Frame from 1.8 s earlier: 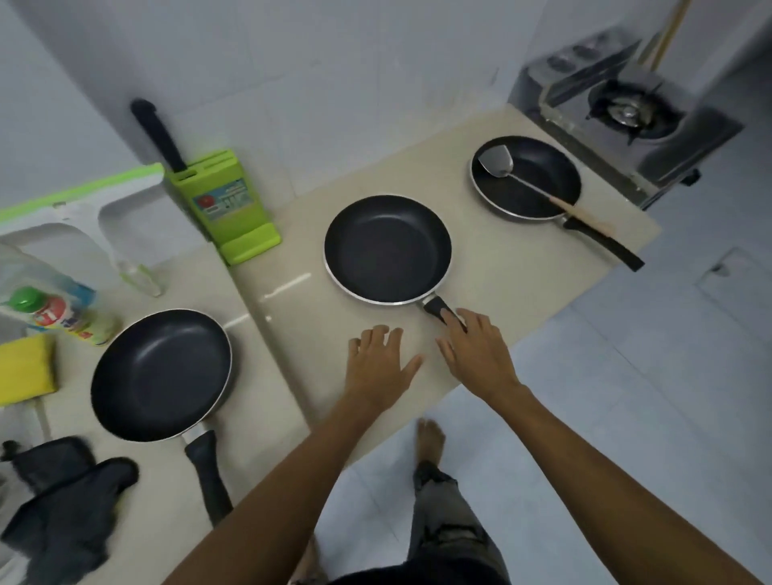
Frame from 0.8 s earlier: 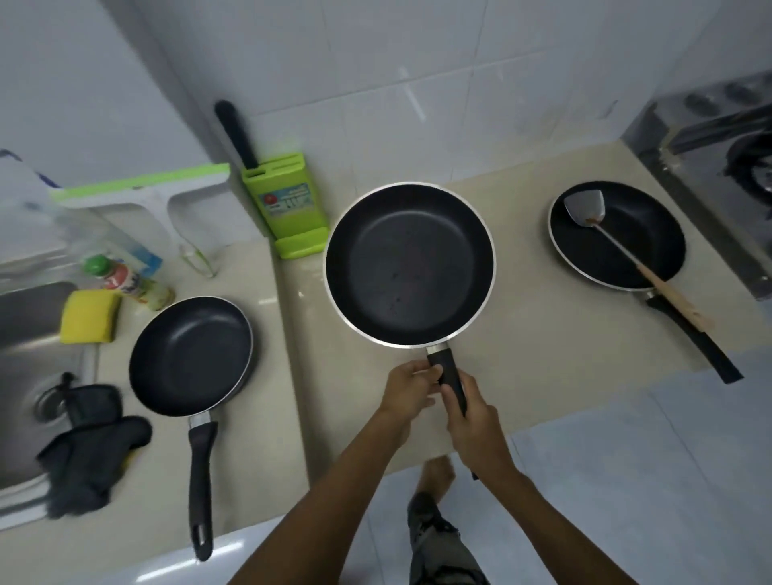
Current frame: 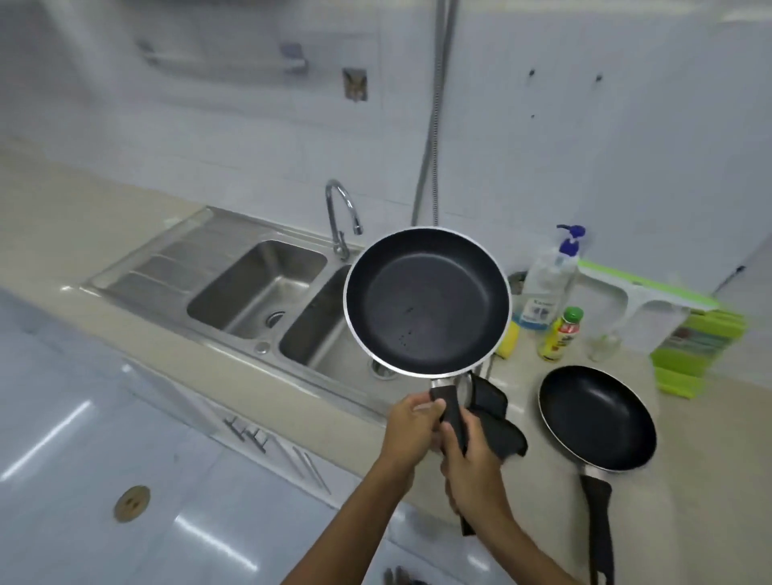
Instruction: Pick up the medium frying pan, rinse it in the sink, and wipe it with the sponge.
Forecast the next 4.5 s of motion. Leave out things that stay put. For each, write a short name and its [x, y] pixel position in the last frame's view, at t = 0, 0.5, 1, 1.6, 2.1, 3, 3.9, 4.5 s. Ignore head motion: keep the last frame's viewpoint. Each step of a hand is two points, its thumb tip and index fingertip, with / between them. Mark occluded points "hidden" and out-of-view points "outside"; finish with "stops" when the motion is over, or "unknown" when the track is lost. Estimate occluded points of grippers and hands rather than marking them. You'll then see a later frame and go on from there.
medium frying pan with black interior and purple underside: [427, 302] [358, 304] [360, 297] stops
left hand: [441, 405]/[447, 404] [362, 362]/[368, 367] [358, 354]/[364, 355] [346, 244]/[341, 230] [331, 283]/[330, 267] [329, 286]/[329, 267] [328, 274]/[330, 262] [334, 245]/[337, 233]
right hand: [447, 423]/[448, 408] [362, 362]/[364, 351] [363, 355]/[363, 339] [361, 358]/[371, 347] stops

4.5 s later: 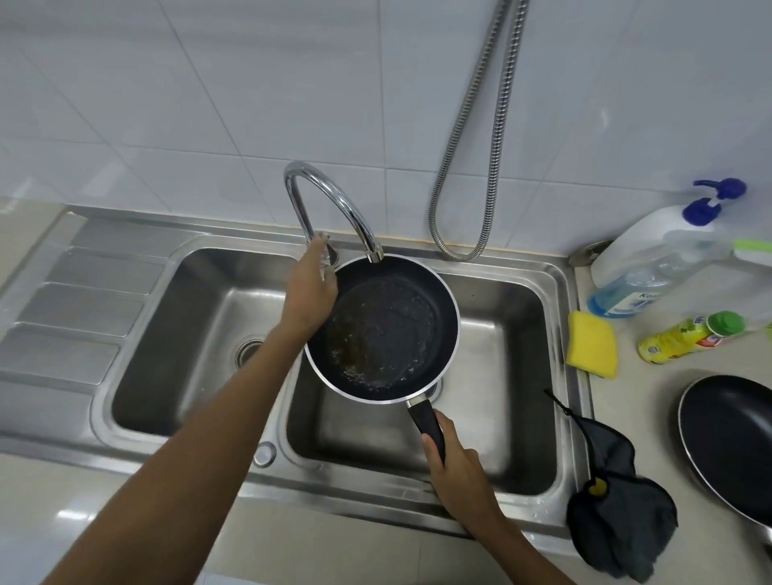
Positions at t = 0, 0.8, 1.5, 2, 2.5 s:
yellow sponge with green scouring side: [591, 344] [591, 344] [588, 330] [450, 332] [368, 304]
left hand: [327, 269]/[323, 244] [432, 402]/[450, 427] [431, 394]/[440, 427] [443, 404]/[444, 420] [439, 409]/[441, 418]
right hand: [424, 436]/[430, 410] [439, 434]/[435, 421] [567, 341]/[593, 319] [453, 353]/[443, 324] [371, 323]/[356, 302]

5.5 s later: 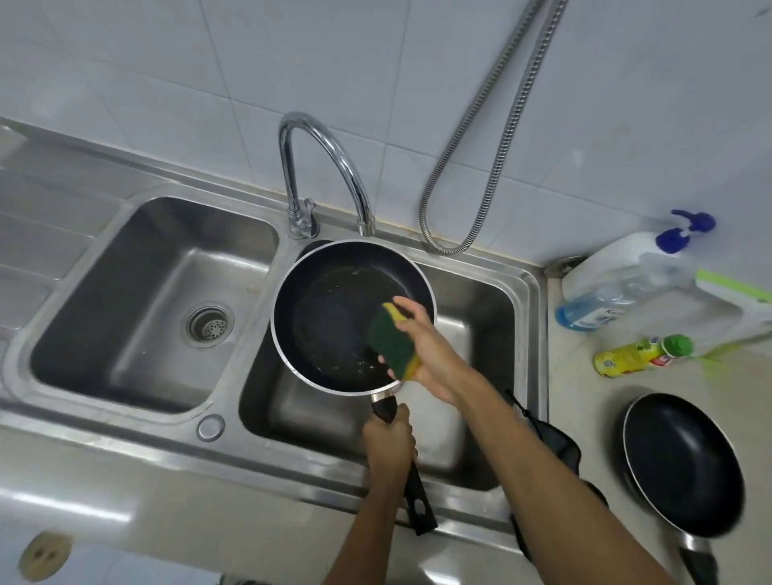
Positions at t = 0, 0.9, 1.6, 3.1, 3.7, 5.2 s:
medium frying pan with black interior and purple underside: [352, 316] [342, 326] [372, 316] [400, 305] [390, 295] [400, 313]
yellow sponge with green scouring side: [394, 341] hidden [574, 342] [575, 355] stops
chrome faucet lever: [306, 215] [306, 215] [306, 215] [312, 217] [310, 241] [310, 241]
left hand: [404, 409]/[404, 423] [379, 437]/[373, 452] [403, 425]/[397, 439] [292, 238]/[306, 194] [278, 299]/[281, 263] [458, 409]/[446, 422]
right hand: [395, 326]/[387, 308] [461, 345]/[447, 364] [545, 354]/[561, 334] [405, 443]/[417, 448] [406, 433]/[419, 442] [436, 445]/[436, 447]

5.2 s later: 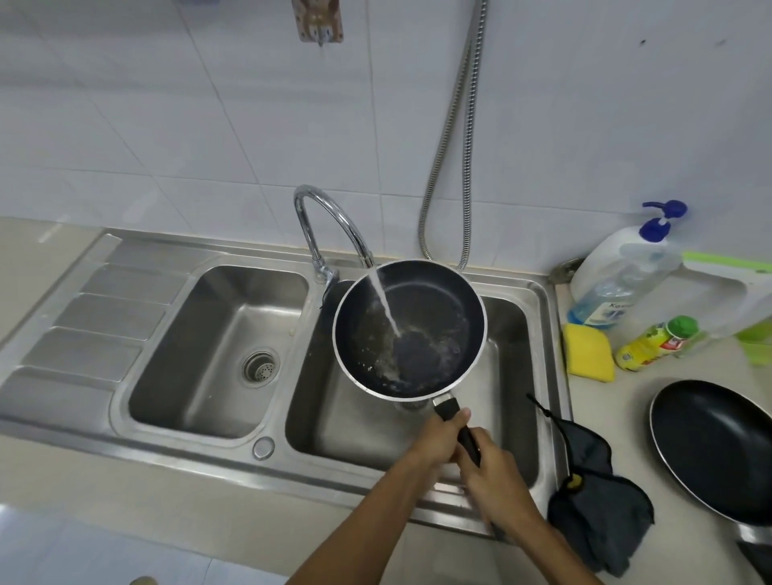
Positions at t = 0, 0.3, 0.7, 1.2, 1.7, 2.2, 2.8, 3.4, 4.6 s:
medium frying pan with black interior and purple underside: [409, 330] [397, 316] [420, 313] [428, 293] [416, 316] [404, 332] [398, 342] [429, 355] [428, 302]
chrome faucet lever: [329, 285] [329, 285] [329, 285] [329, 285] [329, 285] [329, 285] [329, 285] [329, 285] [324, 256]
left hand: [472, 410]/[468, 427] [458, 404]/[466, 423] [502, 407]/[499, 422] [490, 396]/[497, 403] [490, 404]/[491, 416] [454, 416]/[458, 425] [448, 413]/[455, 439] [443, 424]/[452, 446] [339, 271]/[339, 269]
right hand: [453, 443]/[454, 446] [443, 434]/[443, 432] [474, 440]/[476, 421] [473, 430]/[483, 407] [468, 441]/[474, 418] [454, 459]/[455, 455] [446, 456]/[454, 457] [457, 462]/[460, 452] [471, 429]/[483, 378]

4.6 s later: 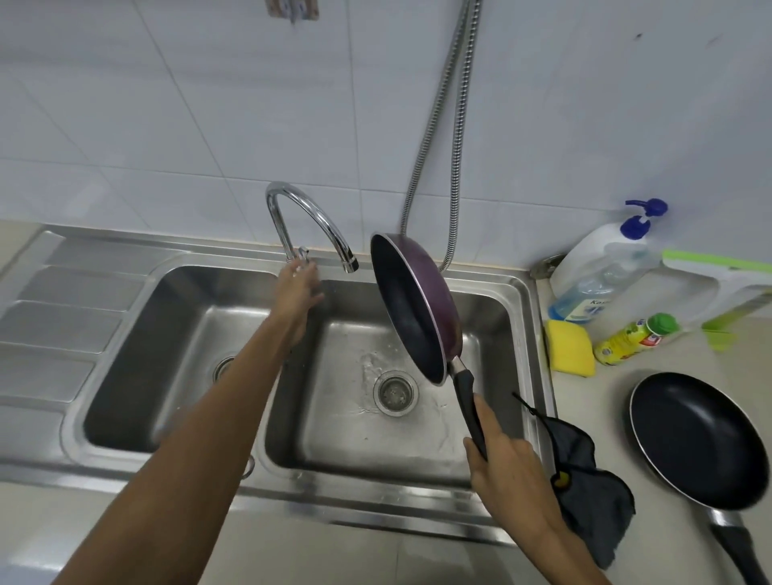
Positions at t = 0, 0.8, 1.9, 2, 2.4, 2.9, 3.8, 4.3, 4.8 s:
medium frying pan with black interior and purple underside: [416, 308] [395, 346] [452, 395] [466, 390] [438, 374] [444, 363] [461, 352] [456, 336] [460, 340]
dark gray and yellow cloth: [591, 492] [591, 492] [455, 430] [424, 386] [448, 315] [438, 301] [454, 405] [499, 342] [487, 289]
left hand: [318, 273]/[318, 270] [468, 434]/[481, 442] [448, 513]/[424, 552] [454, 521]/[427, 557] [424, 516]/[396, 553] [431, 497]/[407, 526] [433, 472]/[410, 503] [427, 454]/[401, 482] [425, 462]/[404, 476]
right hand: [464, 439]/[475, 385] [459, 451]/[443, 480] [455, 413]/[448, 366] [396, 432]/[393, 386] [437, 335]/[441, 300] [424, 320]/[427, 289] [444, 427]/[435, 392] [493, 365]/[488, 352] [469, 308]/[475, 284]

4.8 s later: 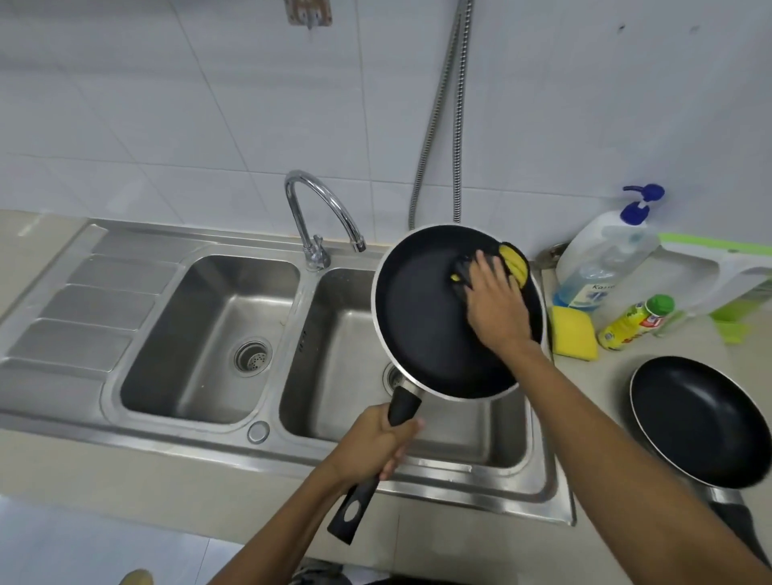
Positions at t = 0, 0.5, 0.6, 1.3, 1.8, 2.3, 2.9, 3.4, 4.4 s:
medium frying pan with black interior and purple underside: [457, 311] [455, 320] [459, 321] [444, 330] [450, 346] [421, 334] [434, 340] [433, 325] [439, 364]
dark gray and yellow cloth: [489, 273] [373, 294] [395, 272] [491, 306] [415, 318] [468, 325] [470, 303] [568, 405] [580, 459]
left hand: [423, 422]/[403, 434] [424, 427]/[412, 453] [423, 431]/[406, 449] [403, 420]/[395, 423] [381, 426]/[381, 398] [361, 440]/[356, 416] [391, 442]/[374, 430] [424, 424]/[414, 444] [480, 472]/[504, 483]
right hand: [471, 289]/[478, 268] [368, 307]/[373, 271] [387, 287]/[387, 253] [513, 300]/[508, 274] [400, 365]/[378, 345] [478, 331]/[466, 317] [477, 305]/[465, 300] [585, 408]/[562, 384] [508, 460]/[507, 438]

